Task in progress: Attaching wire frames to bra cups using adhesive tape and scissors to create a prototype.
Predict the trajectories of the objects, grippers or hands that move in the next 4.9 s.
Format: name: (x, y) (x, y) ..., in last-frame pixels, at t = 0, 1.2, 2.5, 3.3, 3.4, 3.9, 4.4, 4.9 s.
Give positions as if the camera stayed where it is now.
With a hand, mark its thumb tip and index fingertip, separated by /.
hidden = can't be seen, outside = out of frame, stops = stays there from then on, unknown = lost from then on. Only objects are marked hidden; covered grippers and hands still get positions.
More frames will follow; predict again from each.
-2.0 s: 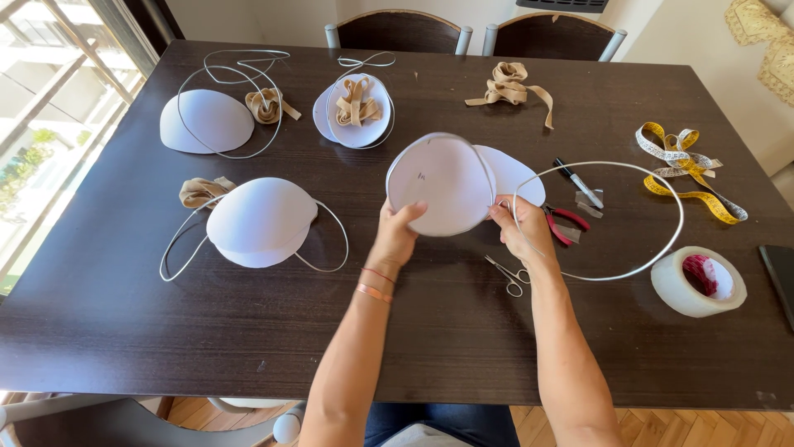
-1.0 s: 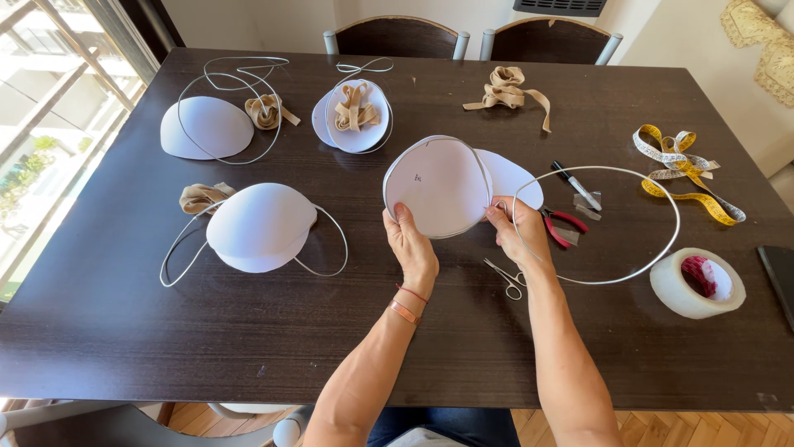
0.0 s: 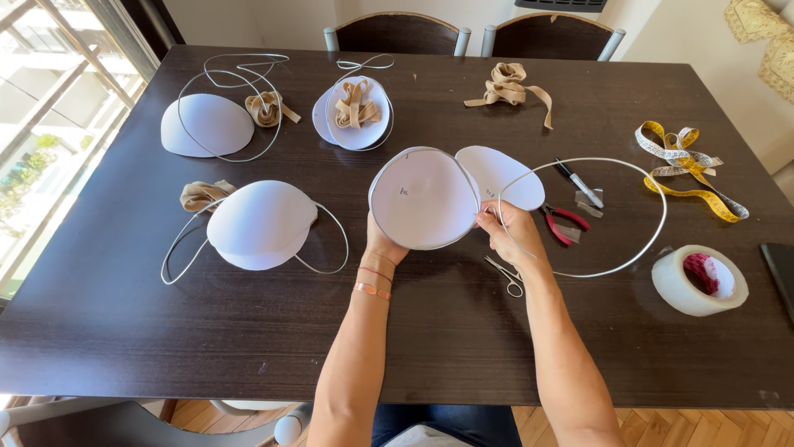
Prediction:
left hand: (379, 179)/(399, 181) (313, 212)/(335, 213) (376, 186)/(405, 187) (374, 176)/(407, 177) (378, 179)/(407, 180) (378, 181)/(409, 183) (383, 180)/(414, 185) (388, 183)/(423, 188)

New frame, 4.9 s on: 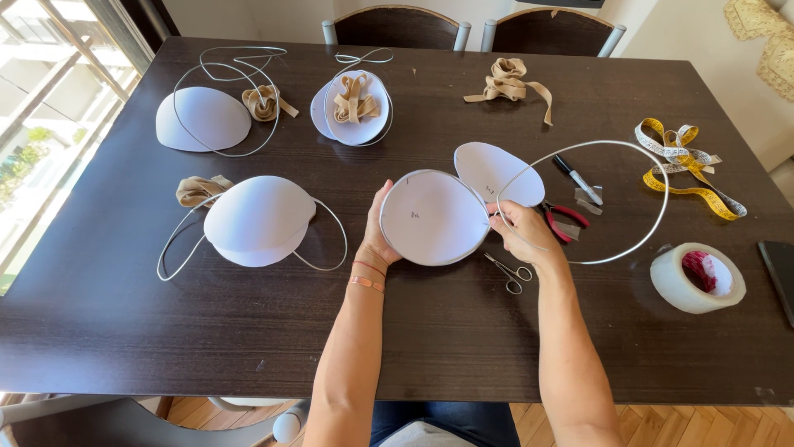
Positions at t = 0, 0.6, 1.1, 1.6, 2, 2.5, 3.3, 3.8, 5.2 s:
white foam bra cup: (434, 217) (434, 251) (443, 243) stops
double-loop silver wire frame: (498, 212) (491, 210) (482, 198) (465, 204) (449, 220) (453, 215) (506, 204) (511, 202) (511, 222)
left hand: (389, 181)/(424, 186) (422, 214)/(421, 213) (412, 212)/(414, 218) (418, 222)/(411, 211) (438, 222)/(420, 232) (436, 215)/(419, 236) (421, 201)/(423, 207) (419, 198)/(427, 200) (415, 204)/(429, 195)
right hand: (496, 222)/(486, 212) (477, 214)/(482, 199) (469, 208)/(479, 186) (455, 210)/(455, 201) (440, 216)/(443, 217) (447, 210)/(461, 217) (496, 195)/(497, 179) (528, 188)/(532, 178) (509, 220)/(509, 211)

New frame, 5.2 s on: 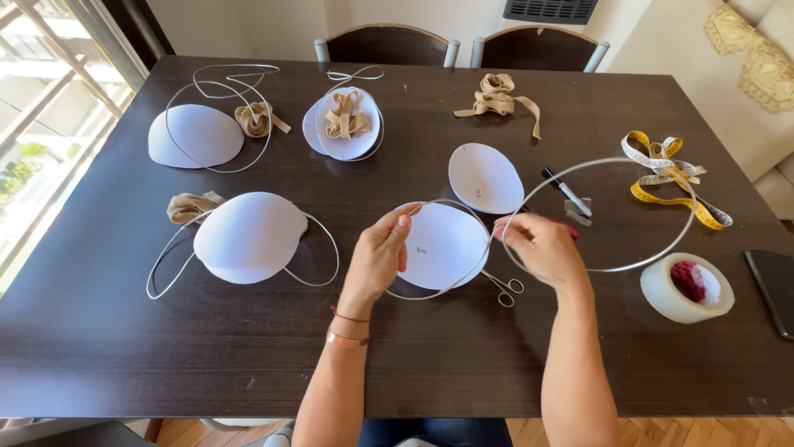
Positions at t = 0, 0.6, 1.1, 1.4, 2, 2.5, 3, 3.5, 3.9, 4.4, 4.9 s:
white foam bra cup: (440, 246) (433, 246) (413, 222) (413, 219) (414, 226) (407, 215) stops
double-loop silver wire frame: (500, 233) (508, 233) (496, 222) (488, 224) (480, 226) (475, 224) stops
left hand: (405, 217)/(419, 208) (409, 249)/(388, 234) (380, 209)/(376, 210) (375, 201)/(377, 195) (374, 201)/(378, 196) (342, 205)/(384, 195) (350, 206)/(388, 196) (347, 205)/(385, 198) (349, 206)/(385, 198) (352, 206)/(389, 197) (337, 210)/(393, 200)
right hand: (499, 232)/(498, 223) (498, 235)/(499, 235) (486, 221)/(483, 227) (483, 222)/(478, 224) (470, 228)/(471, 227) (464, 224)/(467, 219) stops

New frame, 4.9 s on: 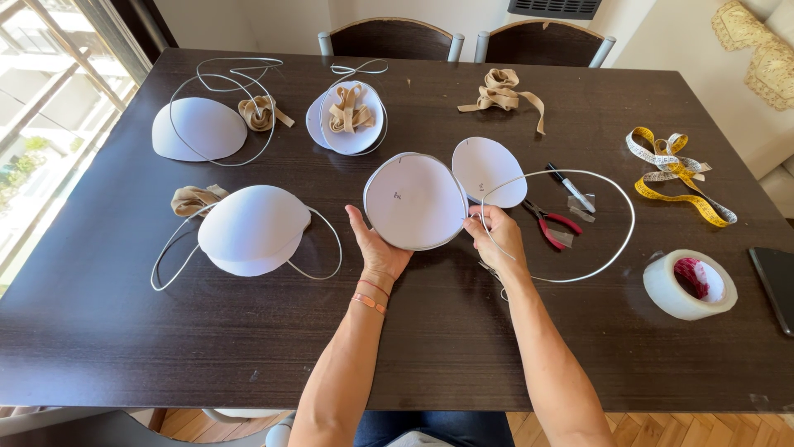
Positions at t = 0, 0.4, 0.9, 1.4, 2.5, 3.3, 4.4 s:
white foam bra cup: (416, 201) (418, 201) (417, 201) (418, 201) (421, 248) stops
double-loop silver wire frame: (479, 216) (481, 215) (480, 215) (482, 216) (474, 232) stops
left hand: (342, 203)/(397, 194) (357, 199)/(397, 194) (372, 202)/(397, 191) (373, 203)/(397, 190) (411, 222)/(401, 229) (403, 222)/(397, 226) (397, 229)/(416, 211)
right hand: (466, 222)/(470, 212) (469, 221)/(470, 210) (468, 220)/(471, 210) (474, 224)/(470, 217) (479, 240)/(472, 231) stops

